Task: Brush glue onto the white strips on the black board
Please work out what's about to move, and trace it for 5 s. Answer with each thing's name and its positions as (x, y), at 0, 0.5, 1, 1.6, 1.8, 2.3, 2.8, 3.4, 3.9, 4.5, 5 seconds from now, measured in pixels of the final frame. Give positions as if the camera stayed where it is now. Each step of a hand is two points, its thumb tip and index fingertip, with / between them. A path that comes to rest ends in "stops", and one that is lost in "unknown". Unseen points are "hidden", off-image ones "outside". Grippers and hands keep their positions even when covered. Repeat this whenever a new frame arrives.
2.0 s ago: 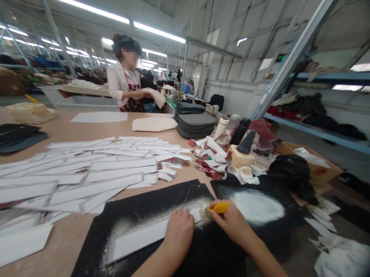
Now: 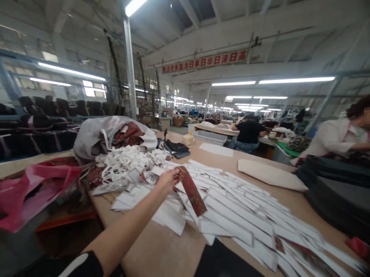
yellow-handled glue brush: hidden hidden outside outside outside hidden outside outside outside (243, 267) (190, 231)
white-backed red patterned strip: (192, 191) (167, 157) (171, 178) stops
left hand: (182, 168)/(180, 170) (183, 161)/(185, 161) outside outside outside outside outside outside outside (190, 254)/(192, 249) (174, 229)/(175, 232)

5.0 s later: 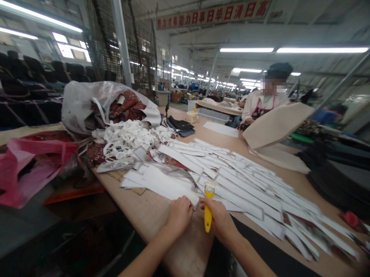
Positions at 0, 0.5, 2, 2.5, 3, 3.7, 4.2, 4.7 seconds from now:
yellow-handled glue brush: (208, 209) (198, 211) outside outside outside outside outside hidden
plain white strip: (169, 185) (169, 184) outside outside outside stops
left hand: (189, 206)/(190, 209) (141, 167)/(141, 169) (245, 276)/outside (240, 274)/outside (238, 270)/(231, 276) outside outside outside
right hand: (210, 210)/(200, 204) (201, 212)/(193, 208) outside outside outside outside outside unknown

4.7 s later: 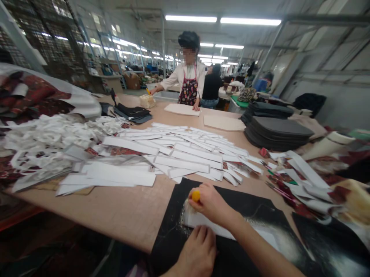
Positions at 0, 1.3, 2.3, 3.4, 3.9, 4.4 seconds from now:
yellow-handled glue brush: hidden (302, 226) (350, 266) (283, 245) (271, 237) (270, 237)
white-backed red patterned strip: (223, 229) (223, 229) (228, 229) (236, 231) (248, 208) (175, 136)
plain white strip: (223, 230) (223, 230) (217, 226) (230, 230) (250, 202) hidden
left hand: (216, 249)/(216, 236) (214, 239)/(217, 237) (277, 241)/(275, 242) (258, 211)/(249, 211) (243, 214)/(242, 217) (183, 141)/(178, 139)

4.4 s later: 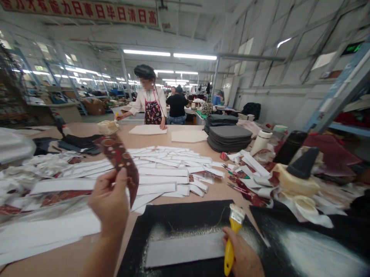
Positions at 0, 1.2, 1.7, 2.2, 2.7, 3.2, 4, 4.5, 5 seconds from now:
yellow-handled glue brush: (232, 241) (167, 228) (245, 229) (181, 214) (111, 225) (106, 232) (203, 233) (241, 233) (241, 234)
white-backed red patterned strip: (123, 164) (189, 190) stops
plain white strip: hidden (65, 227) (65, 227) (65, 227) (63, 229) outside (162, 228) (199, 249) (199, 248)
left hand: (123, 170)/(119, 169) (153, 276)/(160, 268) outside/(159, 272) (110, 234)/(111, 233) (96, 232)/(98, 233) outside (114, 227)/(112, 230) (150, 255)/(149, 260) (149, 257)/(149, 262)
right hand: (228, 242)/(223, 231) (156, 234)/(159, 238) (238, 224)/(240, 228) (170, 222)/(170, 217) (112, 227)/(101, 227) (112, 227)/(102, 229) (188, 238)/(189, 224) (231, 238)/(230, 227) (232, 239)/(231, 229)

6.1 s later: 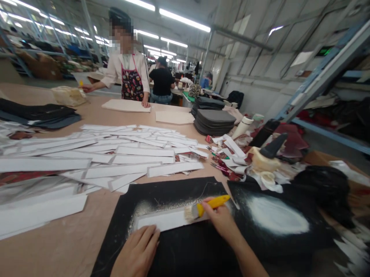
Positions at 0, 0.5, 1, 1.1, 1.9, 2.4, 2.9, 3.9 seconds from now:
yellow-handled glue brush: (208, 205) (260, 202) (262, 198) (212, 199) (241, 198) (136, 206) (181, 199) (246, 205)
right hand: (206, 203)/(203, 205) (259, 200)/(254, 200) (254, 196)/(251, 195) (208, 198)/(205, 197) (226, 196)/(226, 198) (130, 214)/(129, 217) (179, 199)/(178, 202) (240, 203)/(235, 197)

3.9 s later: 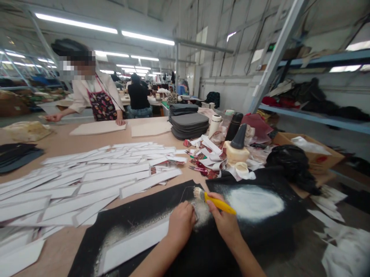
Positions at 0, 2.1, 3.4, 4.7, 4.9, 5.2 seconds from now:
yellow-handled glue brush: (215, 202) (183, 209) (190, 206) (35, 260) (33, 265) (12, 263)
white-backed red patterned strip: (147, 240) (160, 178) (152, 182) stops
plain white strip: (147, 242) (160, 178) (152, 182) stops
left hand: (191, 211)/(192, 214) (155, 185)/(158, 180) outside/(110, 274) outside unknown
right hand: (209, 201)/(206, 196) (183, 218)/(173, 213) (188, 202)/(191, 206) (34, 259)/(30, 264) (37, 258)/(30, 266) outside

